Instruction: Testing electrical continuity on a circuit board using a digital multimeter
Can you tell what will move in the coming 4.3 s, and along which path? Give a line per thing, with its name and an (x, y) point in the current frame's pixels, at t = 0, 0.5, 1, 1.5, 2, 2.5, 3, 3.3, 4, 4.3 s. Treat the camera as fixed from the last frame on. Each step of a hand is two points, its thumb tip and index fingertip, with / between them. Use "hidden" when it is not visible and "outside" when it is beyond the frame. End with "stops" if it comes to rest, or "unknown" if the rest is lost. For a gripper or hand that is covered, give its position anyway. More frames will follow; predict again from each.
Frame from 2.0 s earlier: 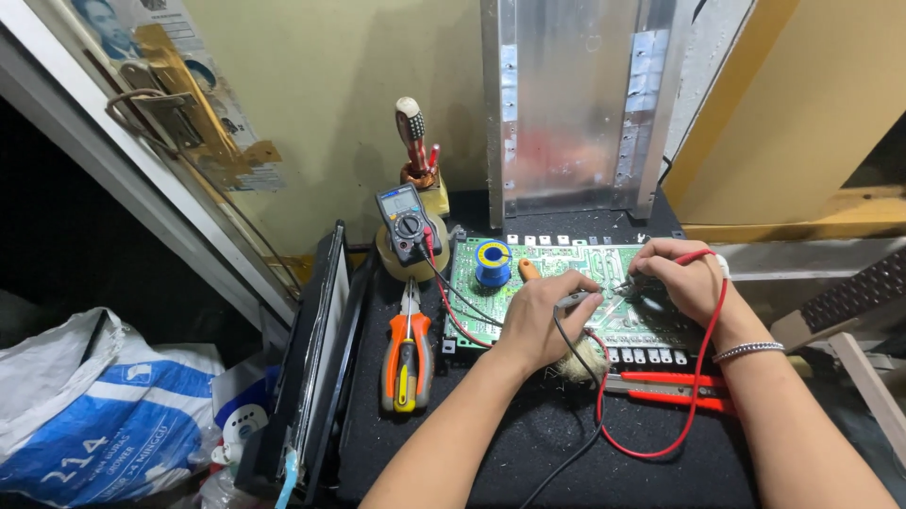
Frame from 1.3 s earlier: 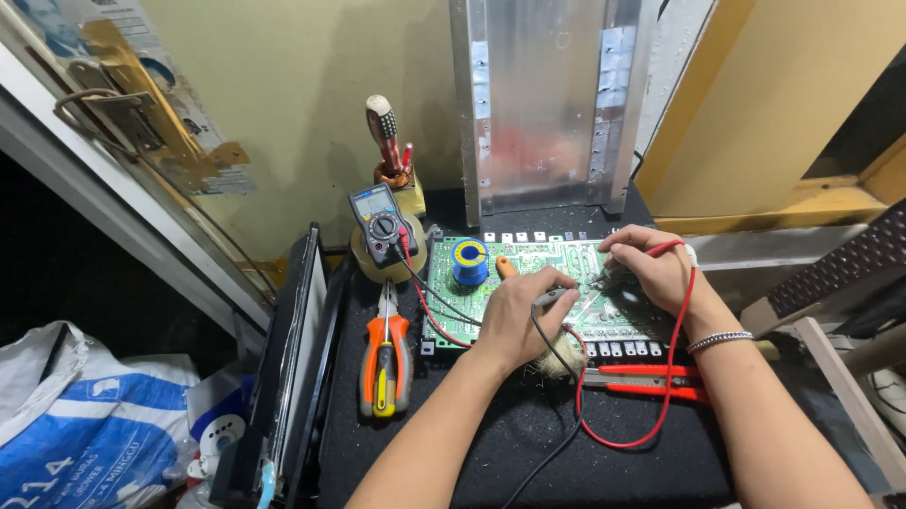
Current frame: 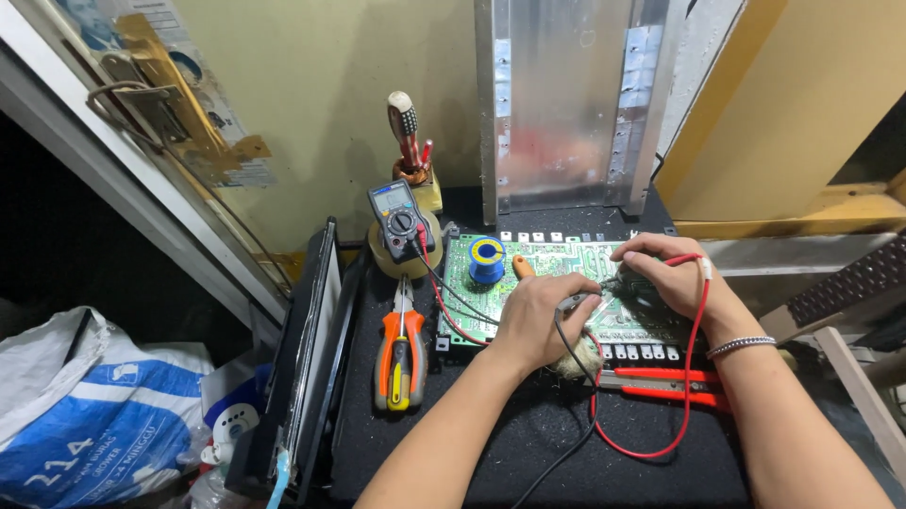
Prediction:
multimeter probe with red lead: (654, 267) (684, 252) (663, 266) (665, 264) (667, 261) (668, 258) (664, 268) (684, 262) (572, 284) (542, 276)
multimeter probe with black lead: (579, 297) (579, 297) (577, 298) (578, 298) (578, 299) (580, 298) (577, 299) (572, 296) (557, 286) (529, 286)
left hand: (597, 298)/(601, 291) (597, 301)/(600, 290) (597, 301)/(600, 289) (597, 300)/(602, 291) (596, 301)/(601, 292) (598, 301)/(602, 291) (596, 302)/(599, 292) (593, 300)/(596, 297) (588, 277)/(593, 277) (557, 261)/(567, 259)
right hand: (628, 256)/(615, 258) (712, 207)/(646, 238) (660, 224)/(632, 273) (663, 223)/(638, 271) (667, 220)/(643, 271) (662, 224)/(641, 272) (678, 220)/(640, 274) (721, 213)/(664, 265) (652, 299)/(634, 277) (643, 390)/(640, 361)

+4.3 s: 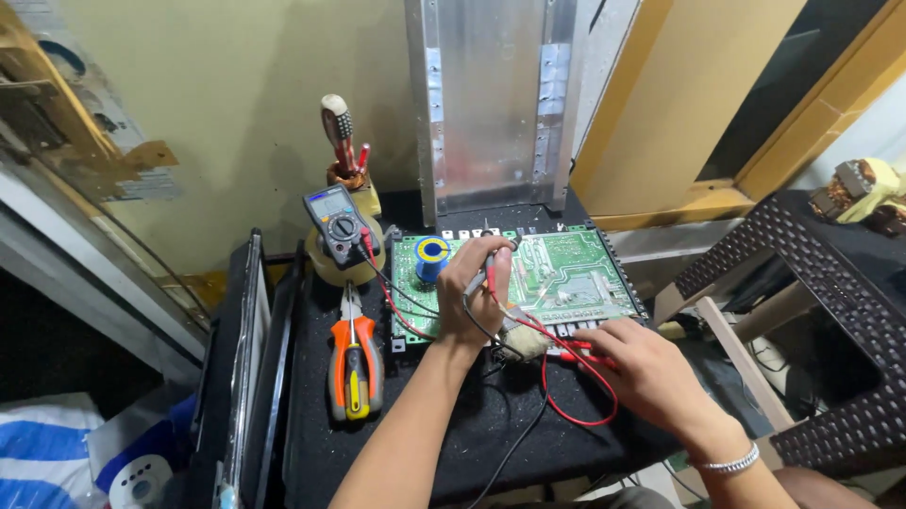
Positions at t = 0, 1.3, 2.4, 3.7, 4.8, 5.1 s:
multimeter probe with red lead: (490, 267) (512, 275) stops
multimeter probe with black lead: (478, 277) (503, 279) stops
red utility knife: (602, 356) (614, 263) stops
left hand: (503, 252)/(511, 250) (523, 265)/(525, 270) (522, 266)/(526, 277) stops
right hand: (581, 363)/(575, 338) (568, 274)/(568, 277) (569, 277)/(571, 283) (567, 276)/(567, 282) (561, 280)/(563, 285) (563, 284)/(565, 286)

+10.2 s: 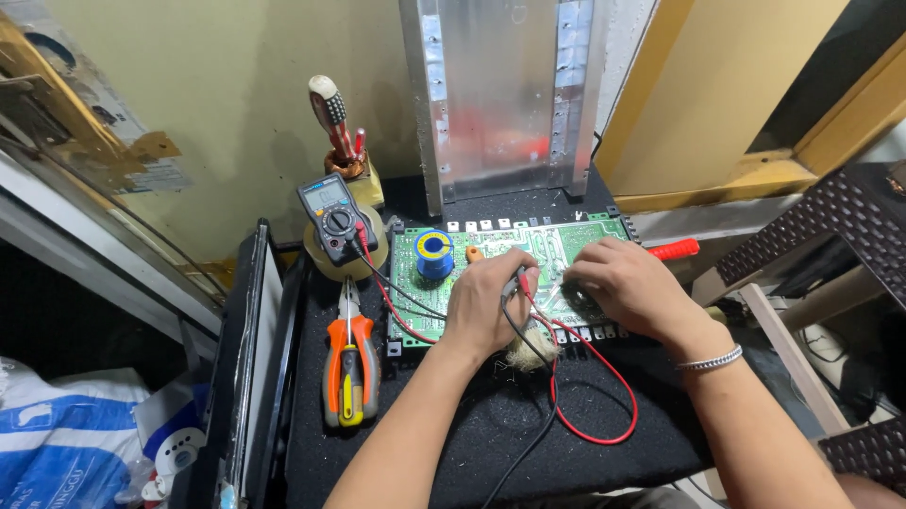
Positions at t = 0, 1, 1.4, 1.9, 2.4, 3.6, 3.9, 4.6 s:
red utility knife: (634, 259) (633, 267) (639, 266) (644, 266) (644, 271) (653, 276) stops

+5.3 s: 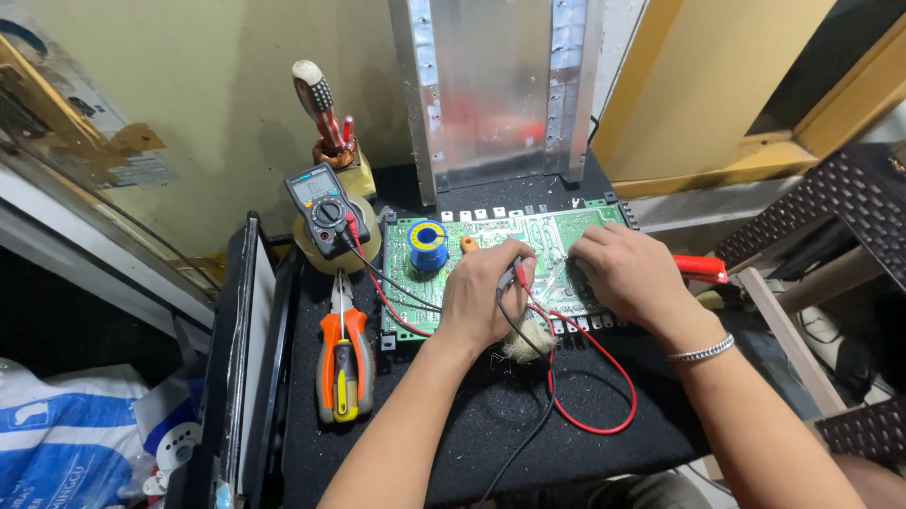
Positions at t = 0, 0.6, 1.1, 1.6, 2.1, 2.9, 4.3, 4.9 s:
multimeter probe with red lead: (520, 269) (519, 269) (520, 270) (520, 271) (520, 270) (520, 270) (452, 249) (489, 246)
multimeter probe with black lead: (508, 274) (507, 275) (508, 276) (507, 276) (507, 276) (508, 275) (443, 263) (478, 255)
red utility knife: (651, 262) (649, 261) (648, 263) (650, 264) (652, 265) hidden (619, 386) (619, 386)
paintbrush with orange handle: (521, 332) (521, 332) (521, 332) (521, 332) (521, 332) (521, 332) (598, 211) (619, 222)
left hand: (529, 262)/(532, 267) (528, 262)/(533, 267) (528, 261)/(533, 268) (530, 263)/(533, 267) (530, 261)/(533, 267) (527, 265)/(531, 267) (464, 220)/(478, 215) (500, 239)/(506, 247)
right hand: (580, 258)/(587, 264) (580, 267)/(587, 271) (576, 264)/(583, 270) (582, 260)/(587, 267) (581, 262)/(588, 268) (684, 202)/(679, 192) (568, 216)/(575, 206) (598, 218)/(593, 207)

